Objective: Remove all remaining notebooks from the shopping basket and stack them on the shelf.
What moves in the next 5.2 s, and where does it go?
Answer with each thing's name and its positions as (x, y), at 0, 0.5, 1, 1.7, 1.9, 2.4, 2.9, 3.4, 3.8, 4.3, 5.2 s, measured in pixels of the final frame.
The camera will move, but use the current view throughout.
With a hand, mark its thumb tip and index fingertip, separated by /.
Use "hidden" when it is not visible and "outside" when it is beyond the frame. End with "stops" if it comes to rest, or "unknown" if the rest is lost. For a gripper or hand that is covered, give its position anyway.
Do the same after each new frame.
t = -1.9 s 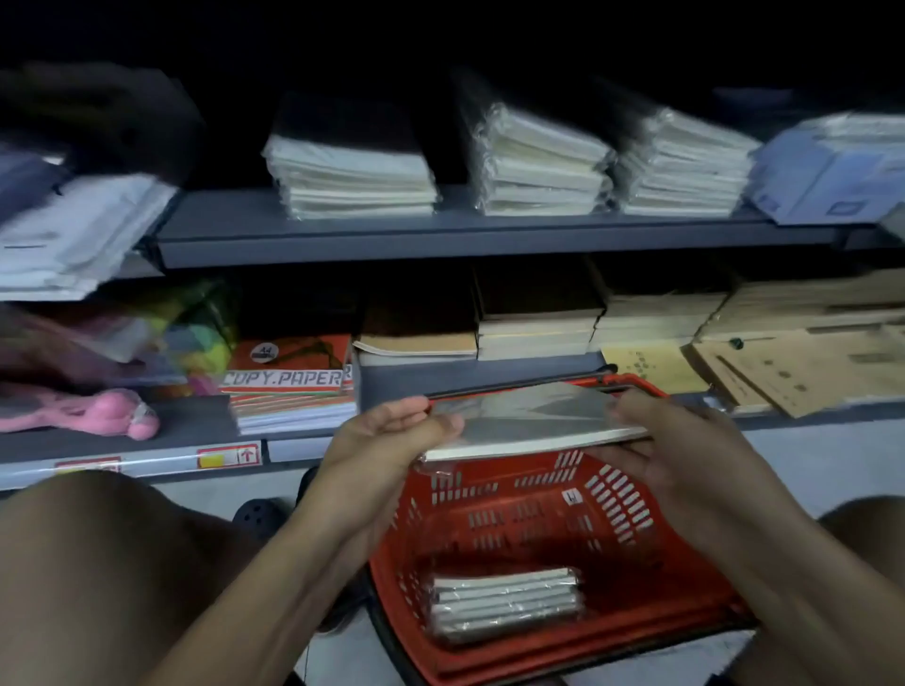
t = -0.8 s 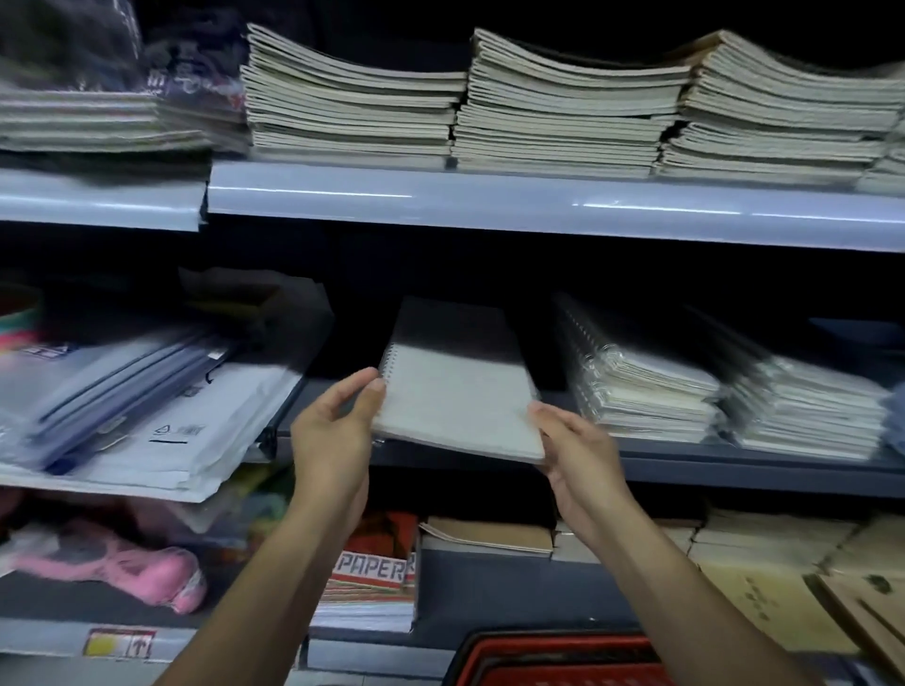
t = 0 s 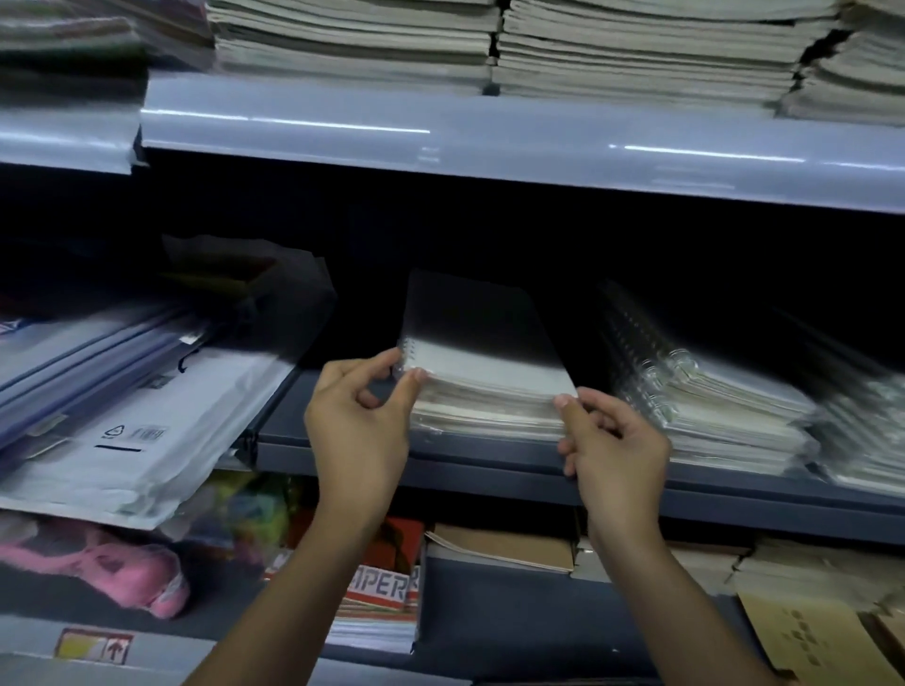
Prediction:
wrapped white spiral notebook: outside outside outside outside outside outside (624, 542) (480, 392) (478, 400) (478, 346) (463, 327)
left hand: (416, 366)/(399, 346) (492, 470)/(467, 444) outside outside outside outside (456, 611)/(424, 591) (380, 400)/(366, 381) (399, 503)/(370, 439) (409, 367)/(388, 344) (492, 429)/(464, 392)
right hand: (565, 394)/(573, 390) (631, 508)/(635, 497) outside outside outside outside (836, 665)/(831, 578) (581, 447)/(577, 422) (573, 518)/(600, 463) (559, 416)/(579, 384) (661, 508)/(661, 468)

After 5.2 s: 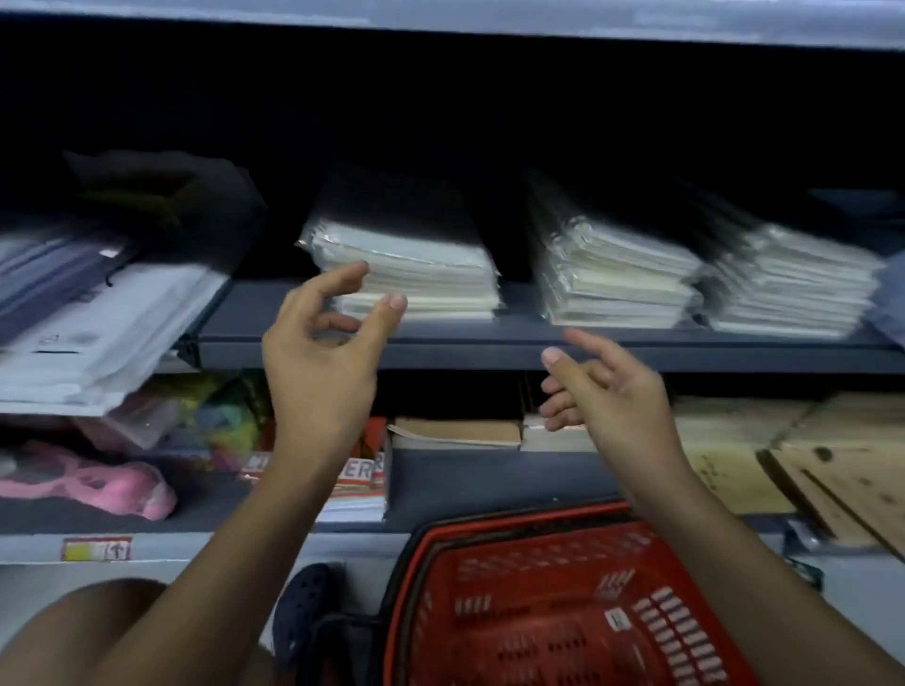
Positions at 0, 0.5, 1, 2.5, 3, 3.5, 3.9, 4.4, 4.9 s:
wrapped white spiral notebook: outside outside outside (572, 530) (417, 266) (388, 244) (393, 219) (400, 208) (408, 223)
left hand: (392, 291)/(367, 263) outside outside (478, 600)/(456, 443) (328, 290)/(320, 235) (289, 285)/(271, 257) (327, 260)/(307, 232) (334, 230)/(309, 200) (463, 369)/(431, 328)
right hand: (551, 352)/(559, 325) (606, 676)/(609, 685) outside (695, 603)/(695, 546) (517, 300)/(506, 277) (474, 328)/(504, 295) (478, 283)/(497, 261) (473, 261)/(494, 245) (533, 377)/(547, 333)

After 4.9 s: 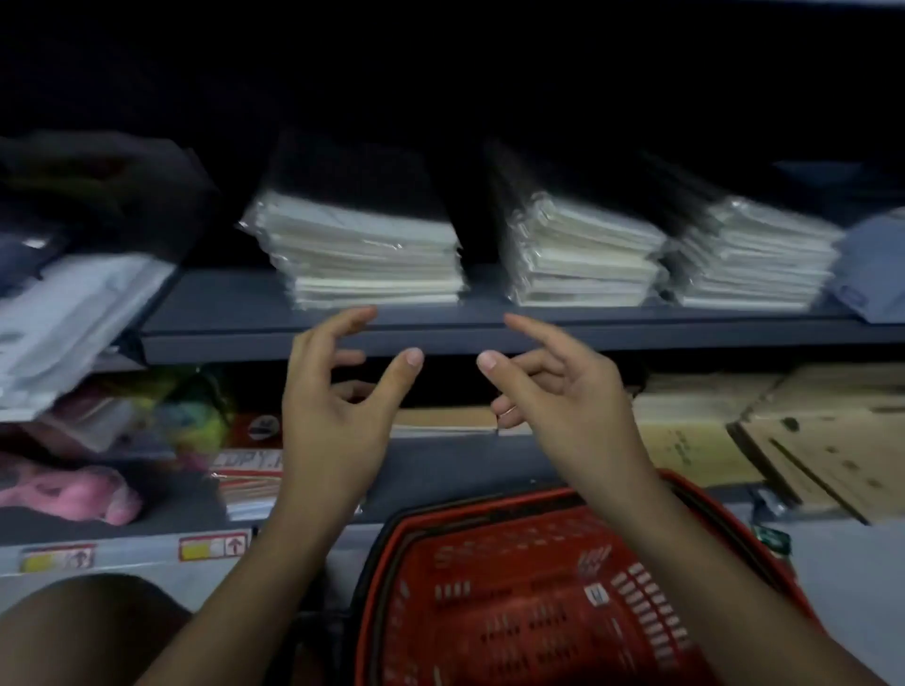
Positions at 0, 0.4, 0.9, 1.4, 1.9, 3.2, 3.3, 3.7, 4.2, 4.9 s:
wrapped white spiral notebook: outside outside outside outside outside (322, 219) (316, 212) (302, 205) (338, 169) (335, 168)
left hand: (412, 348)/(378, 306) (510, 625)/(500, 601) outside outside/(467, 682) (523, 627)/(533, 611) (203, 211)/(227, 184) (206, 195)/(207, 168) (248, 271)/(209, 213) (272, 198)/(260, 172) (354, 306)/(328, 276)
right hand: (485, 353)/(502, 307) (580, 578)/(590, 602) outside outside (701, 622)/(693, 621) (438, 226)/(441, 217) (424, 221)/(430, 215) (412, 299)/(444, 254) (431, 227)/(441, 214) (521, 333)/(535, 301)

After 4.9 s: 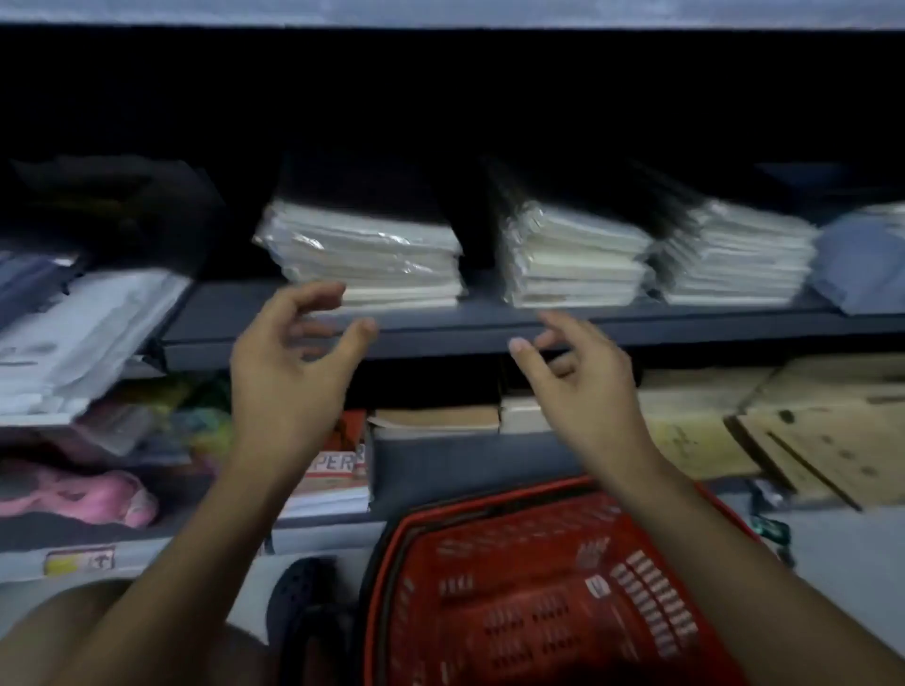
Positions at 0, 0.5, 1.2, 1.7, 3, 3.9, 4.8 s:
wrapped white spiral notebook: outside outside outside (554, 658) (473, 372) (345, 228) (366, 202)
left hand: (367, 317)/(344, 292) (491, 581)/(475, 564) outside (485, 656)/(493, 636) (360, 433)/(359, 370) (262, 271)/(246, 230) (307, 217)/(293, 195)
right hand: (521, 339)/(533, 309) (587, 590)/(598, 579) outside (602, 661)/(595, 650) (595, 447)/(597, 397) (429, 324)/(460, 274) (445, 249)/(482, 218)

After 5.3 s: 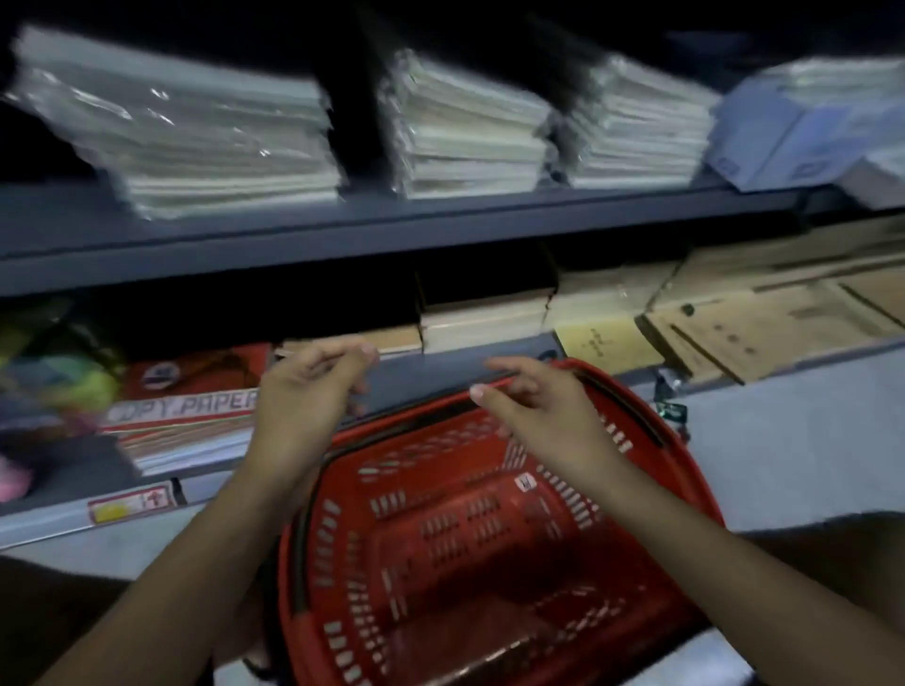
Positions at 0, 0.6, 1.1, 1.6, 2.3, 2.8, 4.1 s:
wrapped white spiral notebook: (464, 639) (460, 660) (455, 655) (499, 560) (457, 448) (290, 310) outside
left hand: (371, 350)/(375, 347) (422, 629)/(412, 630) (417, 596)/(416, 599) (432, 563)/(444, 556) (316, 467)/(316, 341) (172, 371)/(153, 278) (11, 78)/outside
right hand: (475, 388)/(479, 360) (493, 624)/(518, 623) (505, 627)/(498, 626) (558, 538)/(542, 517) (602, 502)/(593, 390) (468, 407)/(467, 309) (282, 114)/(320, 75)

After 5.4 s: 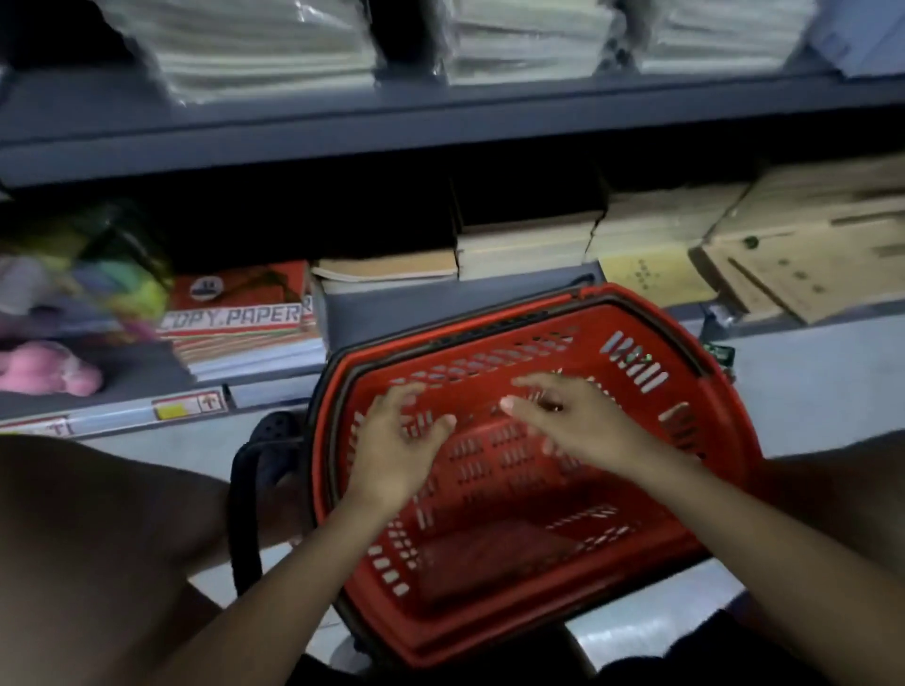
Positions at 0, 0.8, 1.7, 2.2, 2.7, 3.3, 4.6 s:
wrapped white spiral notebook: (491, 554) (490, 561) (616, 399) (488, 177) outside outside outside
left hand: (451, 417)/(430, 388) (449, 554)/(452, 556) (514, 423)/(530, 415) (361, 287)/(391, 211) (103, 91)/(126, 3) outside (180, 39)/outside
right hand: (502, 397)/(504, 379) (515, 517)/(534, 521) (706, 361)/(696, 342) (651, 292)/(654, 192) (416, 92)/(414, 8) outside (290, 29)/outside

